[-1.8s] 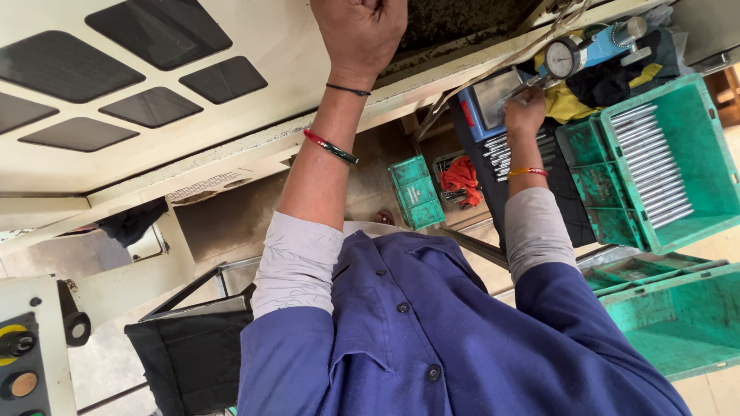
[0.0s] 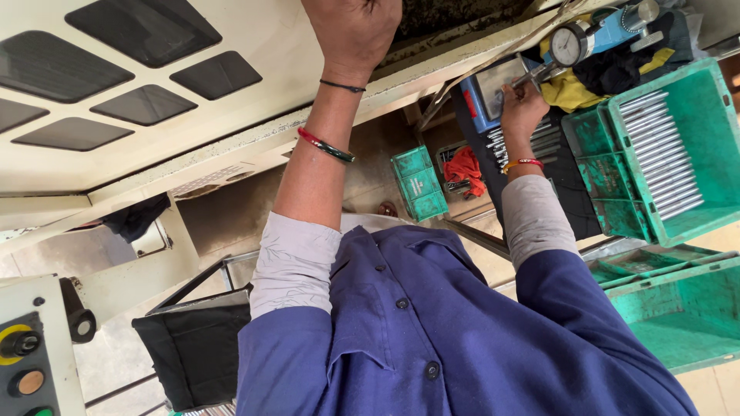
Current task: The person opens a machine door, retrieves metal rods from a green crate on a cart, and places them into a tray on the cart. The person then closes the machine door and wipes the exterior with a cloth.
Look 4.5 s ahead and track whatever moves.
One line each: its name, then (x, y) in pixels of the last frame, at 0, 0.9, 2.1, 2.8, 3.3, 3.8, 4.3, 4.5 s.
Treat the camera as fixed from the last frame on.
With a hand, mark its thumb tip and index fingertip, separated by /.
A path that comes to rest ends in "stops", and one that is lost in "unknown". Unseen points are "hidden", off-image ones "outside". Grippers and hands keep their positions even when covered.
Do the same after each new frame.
polished steel rod: (526, 77) (527, 79) (656, 139) (634, 134) (643, 126) hidden hidden hidden
right hand: (506, 87)/(516, 83) (504, 87)/(521, 81) (682, 128)/(669, 130) (624, 130)/(626, 127) (635, 125)/(648, 122) (486, 199)/(498, 188) (483, 198)/(494, 188) (479, 200)/(489, 192)

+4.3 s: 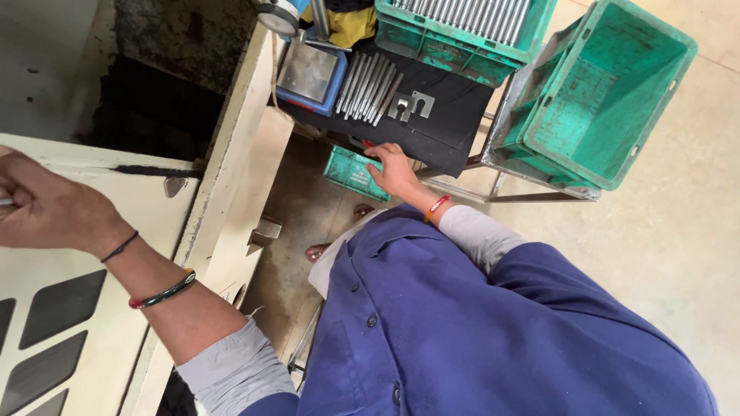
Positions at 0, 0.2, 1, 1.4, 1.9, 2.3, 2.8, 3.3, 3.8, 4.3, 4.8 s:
empty green plastic crate: (601, 95) (601, 95) (601, 95) (591, 114) (526, 195) (375, 295) (359, 171) (356, 147) (358, 159) stops
left hand: outside/(29, 206) outside/(23, 207) (251, 242)/(239, 241) (398, 324)/(399, 323) (477, 321)/(437, 296) (410, 325)/(393, 320) (372, 193)/(355, 199) (382, 151)/(357, 150) (386, 217)/(363, 213) outside outside
right hand: (369, 165)/(368, 150) (371, 168)/(371, 154) (457, 141)/(459, 144) (565, 145)/(548, 137) (526, 259)/(512, 252) (445, 290)/(440, 293) (454, 238)/(451, 244) (432, 213)/(429, 219) (438, 218)/(435, 226) (389, 264)/(389, 266) (367, 328)/(360, 320)

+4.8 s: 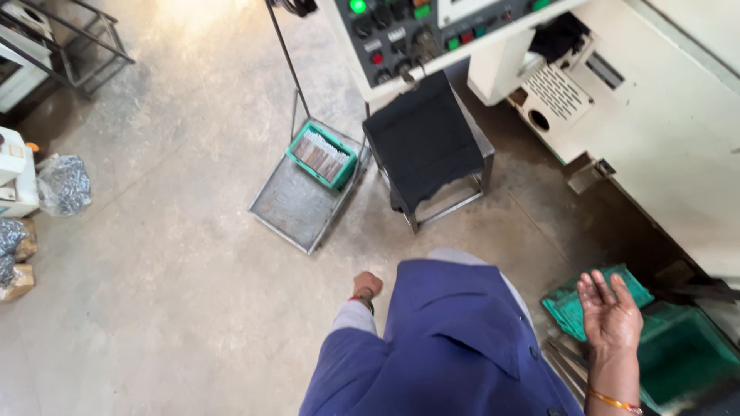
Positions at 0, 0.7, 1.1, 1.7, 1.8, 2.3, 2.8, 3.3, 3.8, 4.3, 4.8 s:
bundle of steel rods: (328, 161) (328, 161) (328, 161) (328, 161) (328, 161) (318, 182) (318, 169) (314, 170) (311, 177) (321, 231) (351, 310)
left hand: (379, 273)/(374, 278) (336, 301)/(329, 300) (311, 251)/(306, 251) (319, 205)/(319, 202) (324, 202)/(325, 197) (332, 196)/(332, 197) (331, 188)/(332, 186) (323, 200)/(323, 198) (326, 199)/(319, 199) (349, 236)/(331, 238) (380, 313)/(381, 300)
right hand: (616, 281)/(613, 276) (503, 331)/(503, 323) (429, 318)/(424, 311) (320, 228)/(339, 220) (319, 220)/(340, 208) (312, 209)/(337, 203) (317, 202)/(337, 191) (313, 200)/(344, 189) (306, 208)/(331, 204) (326, 243)/(335, 236) (369, 302)/(374, 295)

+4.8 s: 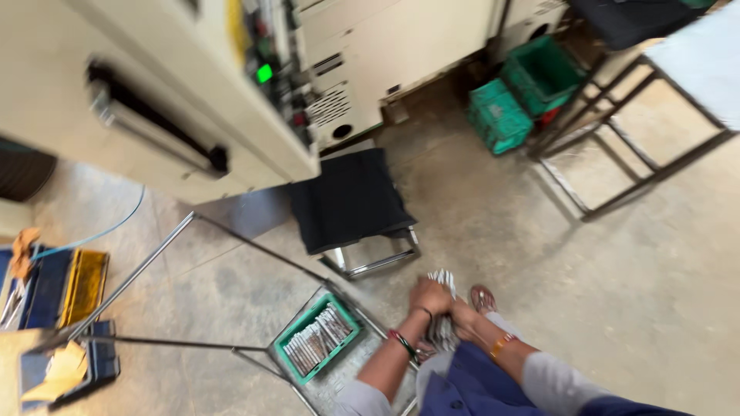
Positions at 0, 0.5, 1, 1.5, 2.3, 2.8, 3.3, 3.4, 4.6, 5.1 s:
bundle of steel rods: (442, 310) (577, 185) (670, 86) outside outside outside outside outside outside outside
left hand: (449, 286)/(434, 285) (570, 205)/(565, 167) (614, 78)/(606, 72) outside outside outside outside outside outside outside
right hand: (435, 297)/(428, 292) (568, 201)/(544, 166) (627, 104)/(685, 48) outside outside outside outside outside outside outside

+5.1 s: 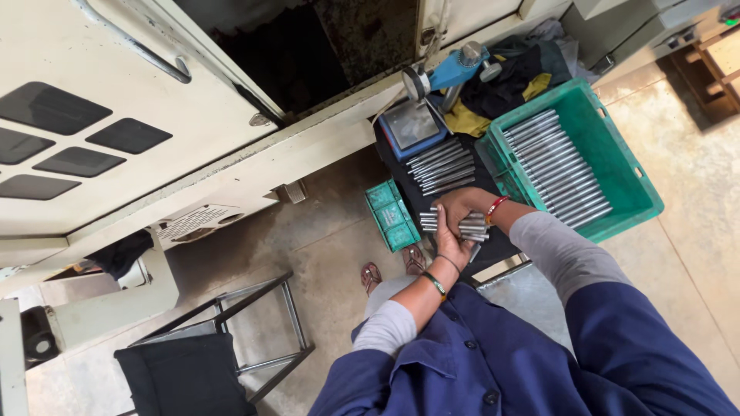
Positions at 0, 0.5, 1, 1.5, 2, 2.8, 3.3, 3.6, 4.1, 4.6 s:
bundle of steel rods: (454, 225) (452, 194) (454, 193) stops
steel rod: hidden hidden (445, 221) (457, 229) (443, 228) (457, 177) hidden hidden hidden hidden
left hand: (440, 205)/(464, 206) (447, 193)/(467, 200) (447, 215)/(432, 216) (438, 227)/(431, 220) (411, 231)/(413, 232) (444, 179)/(442, 178) (426, 207)/(422, 206) (437, 206)/(423, 197) (433, 211)/(414, 197) (353, 260)/(346, 255)
right hand: (460, 233)/(439, 217) (452, 204)/(433, 165) (470, 205)/(464, 174) (486, 211)/(499, 198) (478, 199)/(494, 189) (496, 184)/(496, 183) (494, 172)/(497, 168) (490, 170)/(499, 164) (479, 166)/(501, 161) (468, 172)/(487, 163)

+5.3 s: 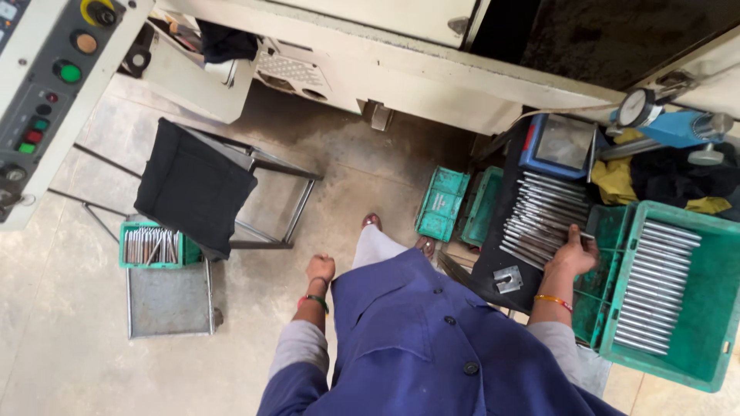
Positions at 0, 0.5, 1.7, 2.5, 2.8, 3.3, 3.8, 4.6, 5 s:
steel rod: (569, 229) (571, 220) (412, 83) (421, 86) (416, 87) (387, 89) (403, 96) (394, 100) (391, 101)
left hand: (330, 253)/(325, 250) (350, 184)/(346, 183) outside outside outside outside outside outside outside
right hand: (573, 222)/(583, 226) (574, 214)/(586, 221) (431, 79)/(429, 79) (434, 77)/(420, 77) (430, 76)/(418, 78) (403, 81)/(394, 92) (415, 82)/(410, 87) (408, 83)/(407, 95) (404, 83)/(404, 94)

